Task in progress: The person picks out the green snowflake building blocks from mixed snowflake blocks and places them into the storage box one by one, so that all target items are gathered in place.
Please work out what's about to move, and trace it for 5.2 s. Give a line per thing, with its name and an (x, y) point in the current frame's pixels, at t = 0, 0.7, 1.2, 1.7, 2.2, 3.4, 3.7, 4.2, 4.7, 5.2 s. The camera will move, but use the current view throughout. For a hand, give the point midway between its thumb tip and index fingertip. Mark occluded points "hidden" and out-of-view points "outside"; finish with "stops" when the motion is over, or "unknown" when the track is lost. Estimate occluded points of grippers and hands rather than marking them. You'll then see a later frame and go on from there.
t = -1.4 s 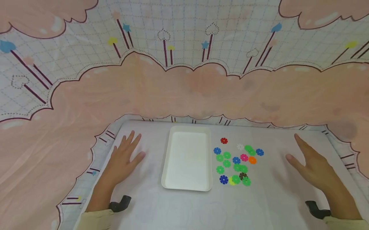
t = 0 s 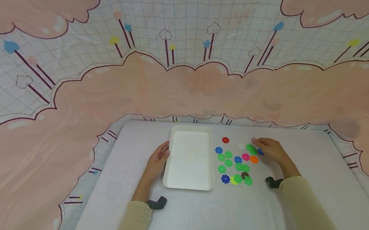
green snowflake block: (250, 148) (250, 148) (250, 149) (249, 148) (242, 145) (207, 138) (198, 136) (188, 136) (184, 137) (184, 139)
right hand: (250, 141) (245, 146) (246, 148) (246, 146) (237, 142) (205, 138) (196, 135) (185, 137) stops

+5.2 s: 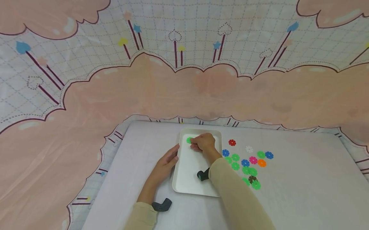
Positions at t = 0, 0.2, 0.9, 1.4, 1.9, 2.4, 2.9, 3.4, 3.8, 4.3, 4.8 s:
right hand: (189, 140) (189, 140) (188, 140) (188, 140) (189, 139) (191, 137) (209, 137) (232, 138) (245, 141) (254, 148) (255, 151)

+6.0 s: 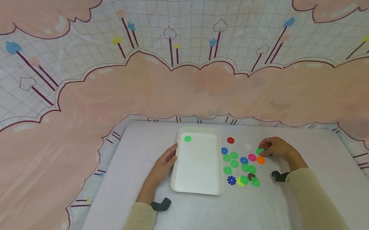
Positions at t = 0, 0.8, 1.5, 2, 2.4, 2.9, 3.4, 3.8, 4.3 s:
green snowflake block: (260, 151) (260, 151) (257, 150) (247, 147) (237, 145) (225, 142) (214, 140) (206, 138) (198, 136)
right hand: (255, 152) (256, 150) (253, 149) (243, 146) (234, 144) (223, 140) (212, 138) (203, 137) (196, 135)

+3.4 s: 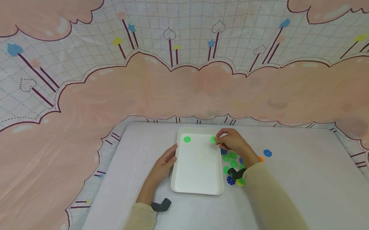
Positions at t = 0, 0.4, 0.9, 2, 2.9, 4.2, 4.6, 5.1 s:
green snowflake block: (213, 140) (205, 138) (198, 136) (195, 139) stops
right hand: (211, 138) (203, 137) (196, 135) (193, 139) (193, 139) (192, 139) (194, 136) (205, 139)

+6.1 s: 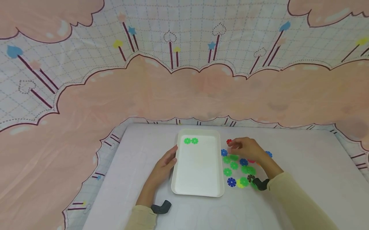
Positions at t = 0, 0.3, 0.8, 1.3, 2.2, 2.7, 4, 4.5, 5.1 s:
green snowflake block: (234, 157) (234, 157) (234, 157) (234, 158) (235, 158) (236, 152) (213, 144) (204, 146) (192, 145)
right hand: (224, 149) (225, 152) (227, 156) (229, 157) (230, 158) (231, 153) (210, 144) (200, 144) (191, 146)

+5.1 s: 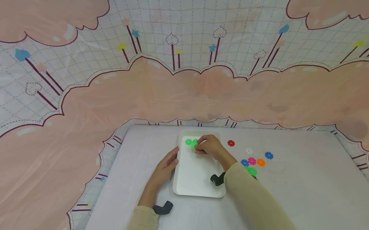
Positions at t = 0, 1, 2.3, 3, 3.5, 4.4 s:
right hand: (192, 146) (188, 149) (188, 149) (188, 149) (186, 146) (207, 140)

